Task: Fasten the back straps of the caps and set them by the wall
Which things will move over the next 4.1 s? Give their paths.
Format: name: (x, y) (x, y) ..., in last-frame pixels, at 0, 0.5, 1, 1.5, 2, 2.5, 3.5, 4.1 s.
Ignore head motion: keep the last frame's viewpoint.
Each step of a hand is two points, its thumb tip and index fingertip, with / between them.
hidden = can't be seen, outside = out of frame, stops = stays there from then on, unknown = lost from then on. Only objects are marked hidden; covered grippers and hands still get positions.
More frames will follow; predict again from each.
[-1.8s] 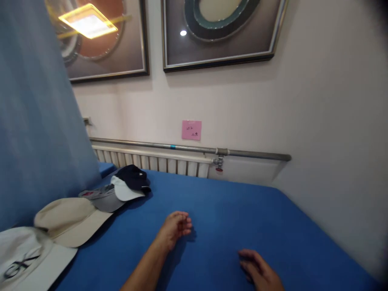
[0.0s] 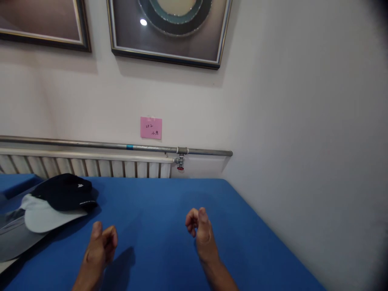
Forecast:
navy baseball cap: (65, 192) (65, 192) (65, 192) (68, 189) (149, 187) (181, 232) (173, 259) (158, 288)
left hand: (100, 219)/(112, 247) (106, 216)/(114, 245) (97, 214)/(107, 226) (80, 195)/(85, 196) (126, 221)/(119, 222) (137, 249)/(143, 241) outside/(152, 265) (126, 289)/(131, 290)
right hand: (202, 206)/(188, 226) (201, 203)/(189, 225) (162, 228)/(161, 241) (150, 244)/(151, 251) (183, 222)/(176, 223) (213, 231)/(208, 233) unknown

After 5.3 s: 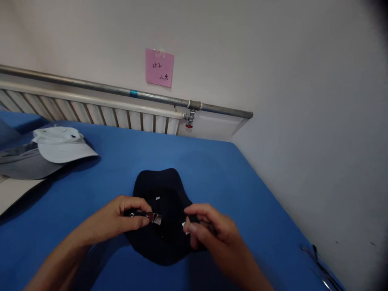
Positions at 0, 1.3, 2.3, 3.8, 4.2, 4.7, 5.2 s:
left hand: (150, 221)/(153, 223) (157, 209)/(154, 210) (159, 209)/(156, 213) (164, 227)/(160, 220) (161, 220)/(157, 214) (141, 218)/(144, 223) (148, 244)/(154, 243)
right hand: (188, 227)/(180, 218) (168, 215)/(164, 224) (167, 221)/(165, 230) (170, 226)/(169, 221) (174, 238)/(170, 222) (179, 232)/(174, 230) (176, 232)/(174, 238)

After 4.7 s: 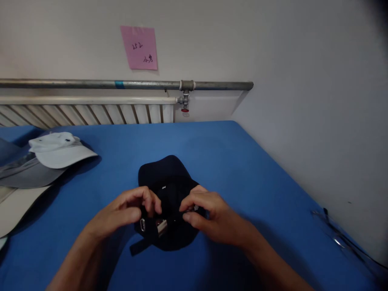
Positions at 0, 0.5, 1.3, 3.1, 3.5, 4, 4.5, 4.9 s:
navy baseball cap: (169, 202) (168, 203) (170, 196) (168, 192) (167, 198) (170, 201) (169, 201) (169, 205)
left hand: (142, 207)/(149, 212) (156, 229)/(162, 228) (165, 215)/(161, 222) (160, 226)/(167, 205) (165, 217)/(164, 214) (165, 215)/(164, 216) (161, 210)/(161, 213) (159, 210)/(166, 217)
right hand: (185, 215)/(180, 214) (183, 215)/(181, 221) (169, 231)/(167, 225) (183, 206)/(177, 205) (182, 216)/(168, 203) (188, 204)/(178, 195) (186, 209)/(174, 198) (182, 224)/(173, 222)

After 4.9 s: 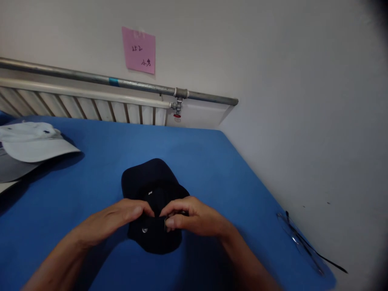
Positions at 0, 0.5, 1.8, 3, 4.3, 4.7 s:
left hand: (145, 208)/(151, 217) (154, 219)/(150, 221) (142, 222)/(149, 212) (145, 215)/(150, 215) (148, 220)/(138, 239) (148, 209)/(152, 224)
right hand: (166, 222)/(158, 220) (162, 221)/(158, 221) (164, 209)/(168, 214) (161, 202)/(157, 202) (159, 234)/(151, 229) (165, 230)/(154, 229)

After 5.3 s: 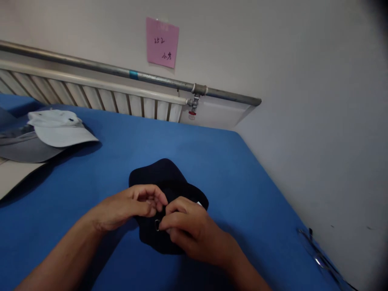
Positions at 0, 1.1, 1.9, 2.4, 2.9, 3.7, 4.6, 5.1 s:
left hand: (157, 212)/(167, 207) (167, 212)/(166, 197) (166, 210)/(163, 200) (168, 211)/(165, 202) (170, 213)/(168, 205) (170, 208)/(165, 198) (172, 205)/(165, 198) (173, 206)/(167, 199)
right hand: (172, 227)/(158, 231) (179, 213)/(184, 220) (174, 218)/(177, 222) (175, 218)/(184, 224) (177, 221)/(185, 229) (178, 213)/(179, 218) (177, 215)/(177, 217) (183, 211)/(187, 218)

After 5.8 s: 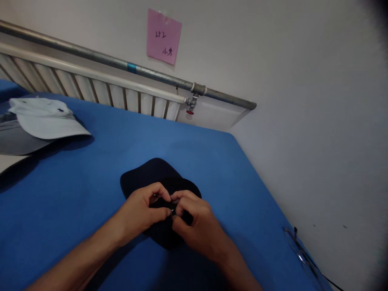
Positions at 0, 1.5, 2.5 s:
navy baseball cap: (161, 198) (164, 201) (171, 218)
left hand: (171, 209)/(166, 203) (169, 209)/(163, 199) (159, 222)/(164, 214)
right hand: (176, 216)/(181, 222) (190, 200)/(188, 194) (214, 222)/(205, 214)

